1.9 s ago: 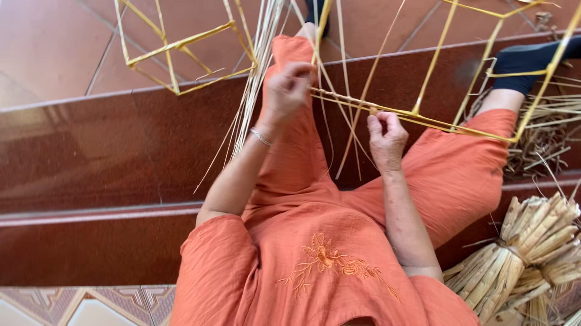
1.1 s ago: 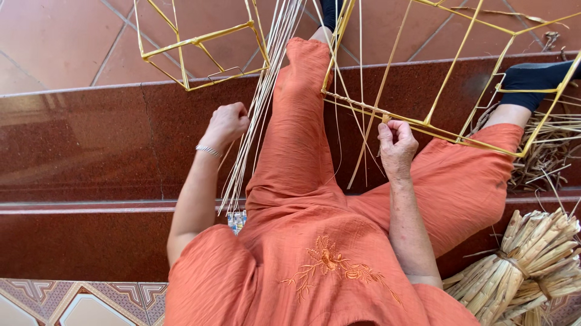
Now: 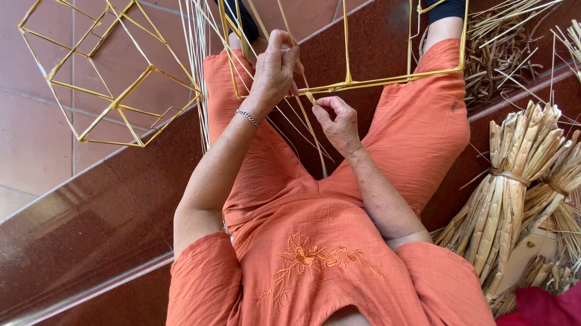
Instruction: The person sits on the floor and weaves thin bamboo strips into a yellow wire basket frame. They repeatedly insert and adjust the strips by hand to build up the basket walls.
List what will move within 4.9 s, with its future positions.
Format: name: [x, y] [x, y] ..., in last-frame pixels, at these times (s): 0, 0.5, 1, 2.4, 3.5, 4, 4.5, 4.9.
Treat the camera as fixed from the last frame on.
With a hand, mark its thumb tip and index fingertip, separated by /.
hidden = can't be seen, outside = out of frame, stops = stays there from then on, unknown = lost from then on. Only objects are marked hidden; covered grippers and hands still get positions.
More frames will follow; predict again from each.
yellow wire basket frame: [345, 36] [341, 35] [344, 36] outside outside outside outside outside
thick tied bundle of dried stalks: [504, 186] [504, 186] [504, 186] [504, 186] [504, 186] [504, 186] [504, 186] [491, 186]
short flat tan dried stalk: [312, 100] [312, 88] [316, 58] [290, 84] [295, 54] [275, 50] [278, 41] [286, 45]
left hand: [296, 53]/[292, 50] [303, 76]/[299, 73] [303, 75]/[309, 71] [288, 78]/[290, 72] [295, 59]/[295, 57] [273, 53]/[273, 53] [278, 45]/[277, 43] [287, 50]/[285, 48]
right hand: [315, 107]/[316, 106] [314, 81]/[320, 83] [325, 72]/[327, 77] [294, 92]/[297, 91] outside outside [571, 165]/[565, 167] [455, 166]/[521, 152]

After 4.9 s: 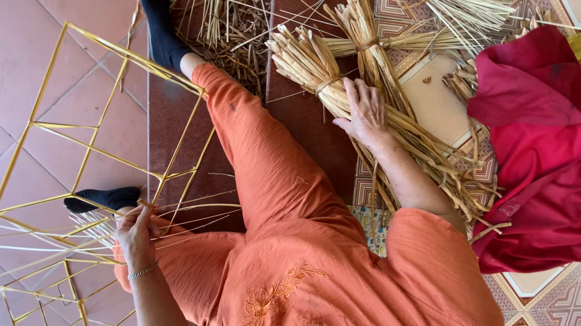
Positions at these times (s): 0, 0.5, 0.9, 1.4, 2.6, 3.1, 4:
yellow wire basket frame: [100, 145] [102, 140] [104, 137] [106, 135] [108, 140] [108, 144] [104, 134]
thick tied bundle of dried stalks: [363, 113] [348, 132] [340, 146] [326, 141] stops
thinner tied bundle of dried stalks: [374, 63] [374, 63] [374, 63] [374, 63] [374, 63] [379, 77] [380, 99]
long flat tan dried stalk: hidden hidden hidden hidden hidden [396, 103] [378, 38]
right hand: [335, 125]/[347, 76] [319, 137]/[322, 130] [325, 140]/[326, 141] [341, 141]/[344, 142] [357, 145]/[363, 151] [376, 100]/[377, 103] [369, 59]/[362, 54]

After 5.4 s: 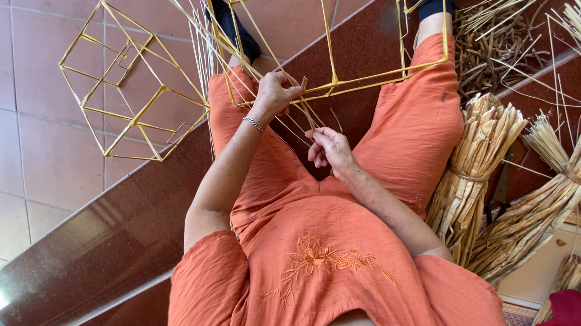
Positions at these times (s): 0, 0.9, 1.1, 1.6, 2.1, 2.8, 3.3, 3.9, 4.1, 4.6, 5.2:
thin pale bamboo strip: [268, 50] [264, 53] [263, 54] [264, 44] [269, 42] [271, 45] [266, 47] [278, 48] [278, 47] [271, 50] [299, 56]
long flat tan dried stalk: [309, 118] [317, 124] [331, 95] [318, 28] [296, 79] [322, 117] [340, 26] [323, 42] [327, 47] [328, 97] [330, 46]
short flat tan dried stalk: [304, 83] [306, 87] [310, 90] [310, 95] [312, 96] hidden hidden hidden hidden hidden hidden
left hand: [302, 87]/[297, 90] [303, 92]/[299, 87] [301, 95]/[305, 92] [306, 101]/[304, 90] [306, 101]/[307, 100] [306, 105]/[308, 99] [309, 107]/[308, 93] [309, 108]/[310, 102] [310, 109]/[311, 101] [310, 106]/[303, 95] [310, 108]/[312, 105]
right hand: [318, 134]/[309, 135] [317, 128]/[311, 124] [339, 95]/[343, 96] [308, 38]/[305, 42] [318, 112]/[315, 99] [321, 120]/[322, 123] [308, 49]/[310, 50] [313, 115]/[315, 91] [312, 112]/[312, 111] [329, 97]/[332, 99] [314, 70]/[321, 71]

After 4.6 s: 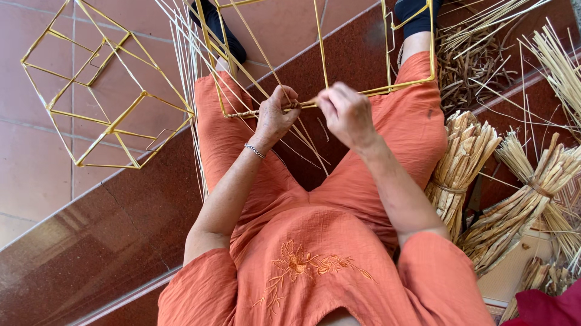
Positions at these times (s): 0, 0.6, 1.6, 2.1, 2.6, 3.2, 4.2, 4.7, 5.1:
thin pale bamboo strip: [261, 50] [289, 57] [255, 63] stops
thin pale bamboo strip: hidden hidden hidden [203, 161] [142, 203] [141, 165] [263, 51] [277, 48] [276, 51]
long flat tan dried stalk: [318, 100] [321, 48] [315, 129] [315, 130] [317, 123] [311, 126] [307, 124] [308, 117] [312, 93]
left hand: [299, 108]/[292, 97] [299, 110]/[301, 107] [196, 156]/[194, 158] [200, 164]/[202, 164] [146, 204]/[150, 201] [71, 164]/[74, 156] [202, 7]/[205, 23] [287, 66]/[283, 66] [293, 81]/[291, 82]
right hand: [319, 100]/[323, 103] [305, 73]/[312, 74] [314, 137]/[316, 139] [312, 139]/[315, 139] [320, 131]/[321, 125] [314, 133]/[315, 130] [310, 132]/[313, 131] [313, 124]/[315, 121] [314, 89]/[318, 90]

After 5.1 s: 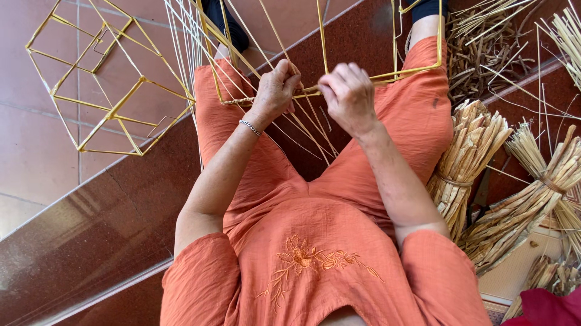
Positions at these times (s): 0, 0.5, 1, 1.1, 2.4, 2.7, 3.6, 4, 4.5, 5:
yellow wire basket frame: [323, 41] [326, 47] [323, 53] [323, 52] [322, 40] [320, 39] [318, 46] [315, 43] [313, 49] [326, 57]
thin pale bamboo strip: [281, 45] [283, 52] [285, 58] [287, 57] [288, 43] [281, 43] [286, 53] [285, 49] [312, 62] [263, 63]
long flat tan dried stalk: [318, 88] [314, 51] [311, 47] [311, 46] [307, 105] [350, 76] [317, 110] [348, 53] [325, 140] [325, 120]
left hand: [299, 75]/[296, 77] [300, 86]/[293, 79] [301, 90]/[303, 86] [300, 92]/[303, 87] [303, 81]/[307, 83] [307, 91]/[301, 80] [301, 105]/[304, 88] [306, 102]/[304, 89] [303, 106]/[307, 106] [198, 113]/[197, 106]
right hand: [320, 84]/[323, 85] [297, 54]/[304, 50] [309, 107]/[308, 100] [303, 109]/[303, 102] [306, 112]/[307, 111] [321, 69]/[334, 66] [314, 115]/[319, 113] [317, 62]/[319, 65] [317, 106]/[319, 102] [324, 122]/[324, 118]

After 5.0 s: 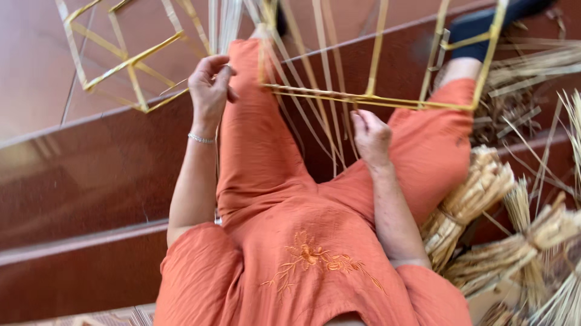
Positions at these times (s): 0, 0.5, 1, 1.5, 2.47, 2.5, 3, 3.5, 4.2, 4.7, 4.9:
yellow wire basket frame: [377, 50] [389, 33] [394, 36] [386, 44] [373, 35] [373, 34] [373, 32] [368, 32] [362, 31] [371, 31] [370, 32]
thin pale bamboo strip: hidden hidden [220, 117] [182, 70] [351, 21] [352, 21] [348, 24] [339, 30] [342, 32] [349, 31] [352, 31]
long flat tan dried stalk: [356, 113] [365, 110] [367, 113] [361, 111] [354, 99] [354, 99] [399, 64] [374, 37] [347, 96] [372, 87] [366, 70]
left hand: [231, 71]/[231, 63] [223, 120]/[219, 118] [216, 117]/[215, 119] [188, 82]/[188, 84] [355, 50]/[347, 46] [355, 53]/[348, 48] [353, 67]/[346, 60] [346, 74]/[354, 70] [344, 78]/[346, 74] [350, 85]/[356, 62] [351, 83]/[354, 69]
right hand: [355, 114]/[356, 111] [361, 116]/[363, 111] [364, 119]/[365, 114] [360, 117]/[363, 112] [356, 104]/[358, 102] [357, 103]/[358, 101] [370, 58]/[375, 60] [367, 77]/[369, 80] [333, 98]/[348, 96] [373, 79]/[382, 84] [368, 55]/[381, 54]

